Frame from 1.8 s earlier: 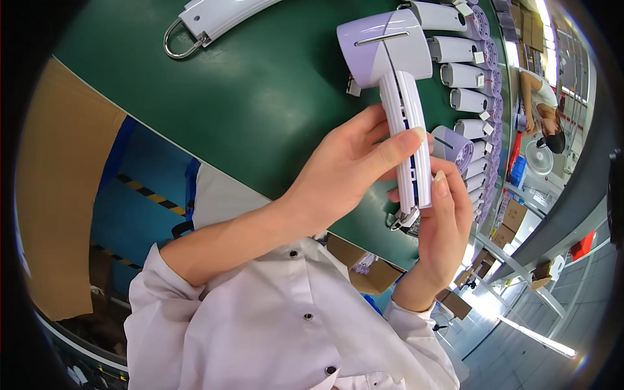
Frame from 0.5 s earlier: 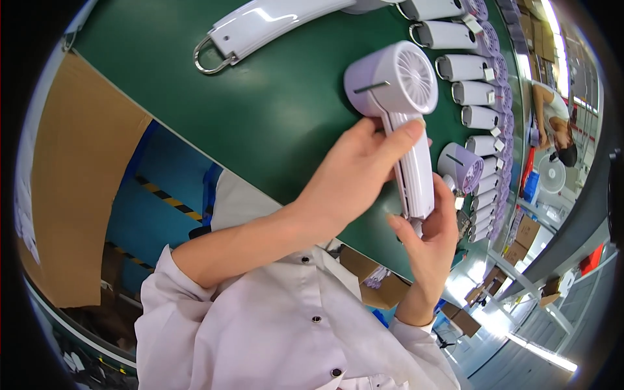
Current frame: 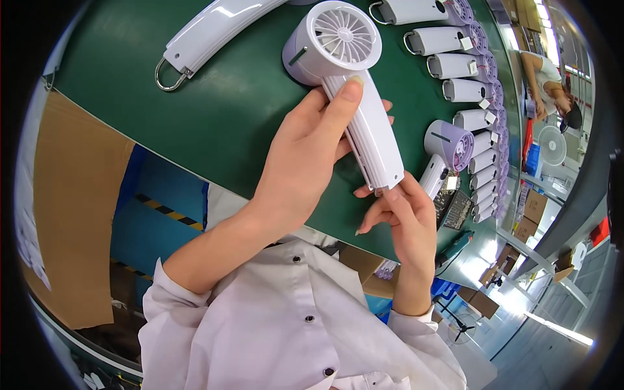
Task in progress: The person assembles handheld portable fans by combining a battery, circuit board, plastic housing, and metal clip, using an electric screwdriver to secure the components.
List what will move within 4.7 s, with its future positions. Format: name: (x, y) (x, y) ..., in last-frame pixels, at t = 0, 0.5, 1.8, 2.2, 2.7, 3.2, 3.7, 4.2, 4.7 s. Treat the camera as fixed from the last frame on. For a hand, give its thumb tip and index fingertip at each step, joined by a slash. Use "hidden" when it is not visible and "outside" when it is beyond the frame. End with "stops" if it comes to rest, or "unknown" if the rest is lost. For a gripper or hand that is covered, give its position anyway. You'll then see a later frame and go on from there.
lavender fan body with blades and battery: (339, 97) (351, 99) (420, 155) (410, 151) (395, 139) (345, 62) (381, 47) (407, 65) (399, 90)
white fan front cover with grille: (359, 102) (369, 105) (447, 150) (432, 149) (418, 144) (358, 78) (365, 37) (410, 67) (404, 87)
metal D-ring clip: (385, 193) (400, 176) hidden hidden hidden (385, 162) (380, 164) (429, 193) (427, 191)
left hand: (347, 78)/(369, 91) (359, 93)/(374, 95) (453, 156)/(398, 69) (464, 153)/(386, 60) (399, 194)/(412, 166) (287, 70)/(393, 77) (301, 32)/(397, 57) (394, 68)/(430, 68) (403, 100)/(418, 86)
right hand: (396, 185)/(377, 170) (391, 180)/(389, 171) (469, 128)/(438, 111) (464, 115)/(424, 96) (457, 73)/(386, 62) (409, 142)/(418, 130) (375, 170)/(390, 162) (424, 196)/(412, 197) (426, 190)/(410, 195)

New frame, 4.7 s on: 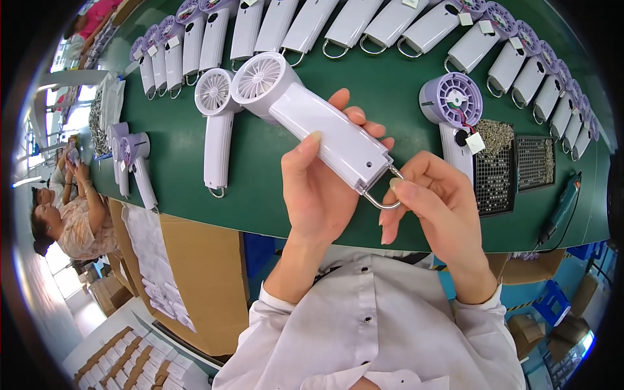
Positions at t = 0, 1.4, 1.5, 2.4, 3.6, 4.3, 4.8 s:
lavender fan body with blades and battery: (310, 125) (306, 116) (302, 113) (340, 116) (344, 122) (337, 131) (316, 172)
white fan front cover with grille: (312, 119) (307, 114) (299, 112) (357, 116) (357, 114) (350, 125) (313, 182)
metal D-ring clip: (383, 189) (371, 181) (368, 179) (408, 203) (414, 200) (411, 211) (398, 220)
left hand: (300, 140)/(344, 93) (323, 123)/(346, 101) (313, 127)/(339, 103) (319, 76)/(370, 79) (297, 60)/(313, 62) (283, 76)/(307, 67) (325, 115)/(303, 130)
right hand: (401, 183)/(397, 193) (384, 191)/(384, 194) (390, 181)/(388, 188) (411, 152)/(382, 203) (421, 146)/(394, 189) (413, 158)/(393, 205) (360, 221)/(373, 232)

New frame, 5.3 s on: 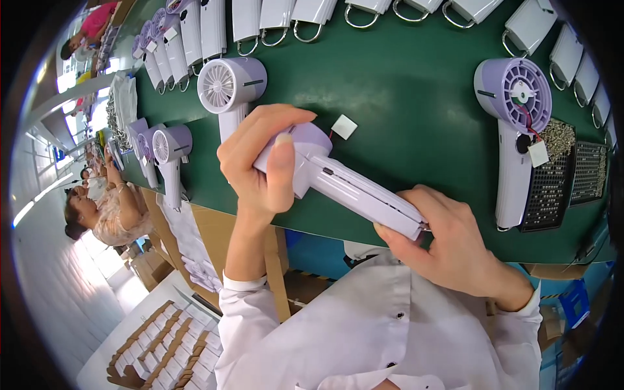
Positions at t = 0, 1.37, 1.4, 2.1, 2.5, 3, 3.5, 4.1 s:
lavender fan body with blades and battery: (336, 174) (344, 155) (345, 154) (346, 152) (361, 146) (360, 152) (359, 153) (361, 147)
white fan front cover with grille: (333, 187) (351, 154) (351, 154) (342, 149) (379, 140) (366, 153) (358, 159) (341, 168)
metal D-ring clip: (425, 228) (440, 197) (443, 196) (441, 179) stops
left hand: (293, 138)/(299, 115) (327, 167)/(321, 121) (327, 167)/(319, 121) (330, 170)/(281, 93) (357, 171)/(328, 101) (363, 166)/(335, 116) (367, 168)/(338, 119) (361, 159)/(339, 119)
right hand: (381, 236)/(398, 210) (436, 201)/(436, 214) (442, 201)/(438, 218) (390, 184)/(397, 139) (399, 172)/(389, 119) (367, 172)/(314, 118) (373, 172)/(314, 116) (364, 173)/(292, 129)

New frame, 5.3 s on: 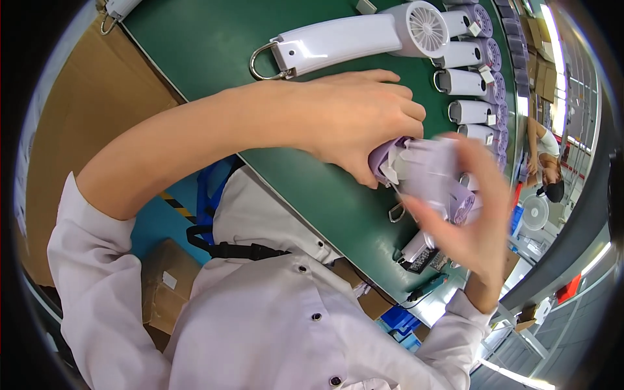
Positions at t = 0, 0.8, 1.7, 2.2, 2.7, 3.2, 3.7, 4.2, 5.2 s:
lavender fan body with blades and battery: (392, 166) (384, 170) (381, 168) (379, 170) (377, 169) (377, 169) (372, 168) (378, 163) (378, 169)
white fan front cover with grille: (431, 178) (432, 182) (426, 166) stops
left hand: (376, 175)/(399, 137) (336, 159)/(403, 131) (343, 163)/(406, 130) (343, 159)/(407, 129) (339, 155)/(405, 131) (343, 159)/(406, 132) (335, 158)/(404, 130) (377, 206)/(372, 147) (384, 219)/(385, 185)
right hand: (411, 207)/(444, 140) (441, 163)/(460, 149) (381, 219)/(403, 204) (372, 224)/(397, 204) (373, 219)/(392, 207) (371, 215)/(395, 202) (350, 224)/(393, 195) (364, 224)/(407, 201) (387, 174)/(404, 164)

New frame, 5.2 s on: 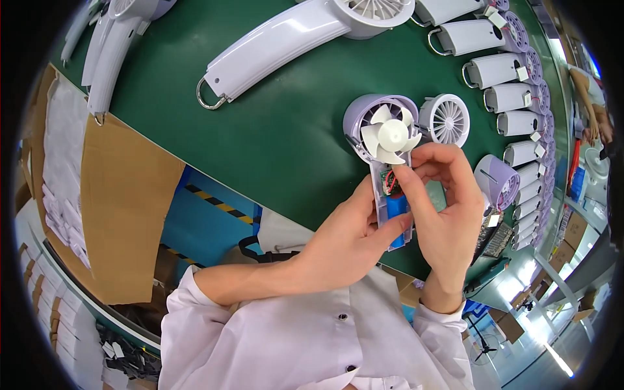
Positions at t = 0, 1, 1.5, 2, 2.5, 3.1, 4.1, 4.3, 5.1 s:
lavender fan body with blades and battery: (388, 166) (374, 157) (368, 180) (358, 174) (378, 178) (386, 173) (376, 166) stops
white fan front cover with grille: (449, 136) (449, 136) (449, 136) (449, 136) (449, 136) (435, 196) (405, 181) stops
left hand: (404, 220)/(405, 179) (355, 231)/(353, 191) (330, 178)/(377, 108) (322, 174)/(341, 93) (335, 182)/(372, 118) (349, 170)/(384, 117) (355, 170)/(367, 124) (356, 172)/(369, 125) (354, 170)/(359, 128)
right hand: (397, 171)/(414, 155) (381, 232)/(417, 195) (384, 249)/(416, 206) (421, 230)/(442, 210) (451, 163)/(480, 127) (403, 245)/(466, 126) (383, 205)/(414, 114) (382, 203)/(412, 115) (380, 205)/(401, 114)

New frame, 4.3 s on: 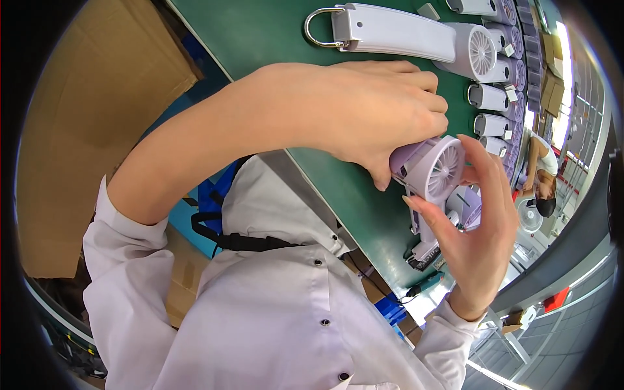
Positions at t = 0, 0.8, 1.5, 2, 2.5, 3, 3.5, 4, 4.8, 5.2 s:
lavender fan body with blades and battery: (403, 166) (403, 169) (397, 164) (393, 163) (405, 176) (409, 175) (415, 178) (411, 181) stops
white fan front cover with grille: (434, 187) (431, 186) (427, 184) (385, 156) (388, 160) (391, 159) (394, 164) (389, 167) stops
metal D-ring clip: (420, 225) (420, 225) (420, 225) (420, 225) (406, 213) (392, 214) (417, 221) (420, 224) (421, 233) (410, 238)
left hand: (382, 168)/(411, 133) (381, 166)/(402, 132) (371, 167)/(417, 130) (349, 152)/(415, 110) (381, 205)/(425, 193) (380, 196)/(424, 182) (380, 203)/(432, 187) (380, 200)/(429, 188) (392, 190)/(428, 190) (399, 200)/(425, 202)
right hand: (412, 201)/(466, 143) (408, 203)/(456, 138) (408, 195)/(453, 132) (454, 227)/(468, 215) (401, 223)/(411, 224) (393, 214)/(405, 217) (418, 222)/(424, 217) (418, 226)/(430, 222) (419, 233)/(431, 228) (408, 239)/(418, 225)

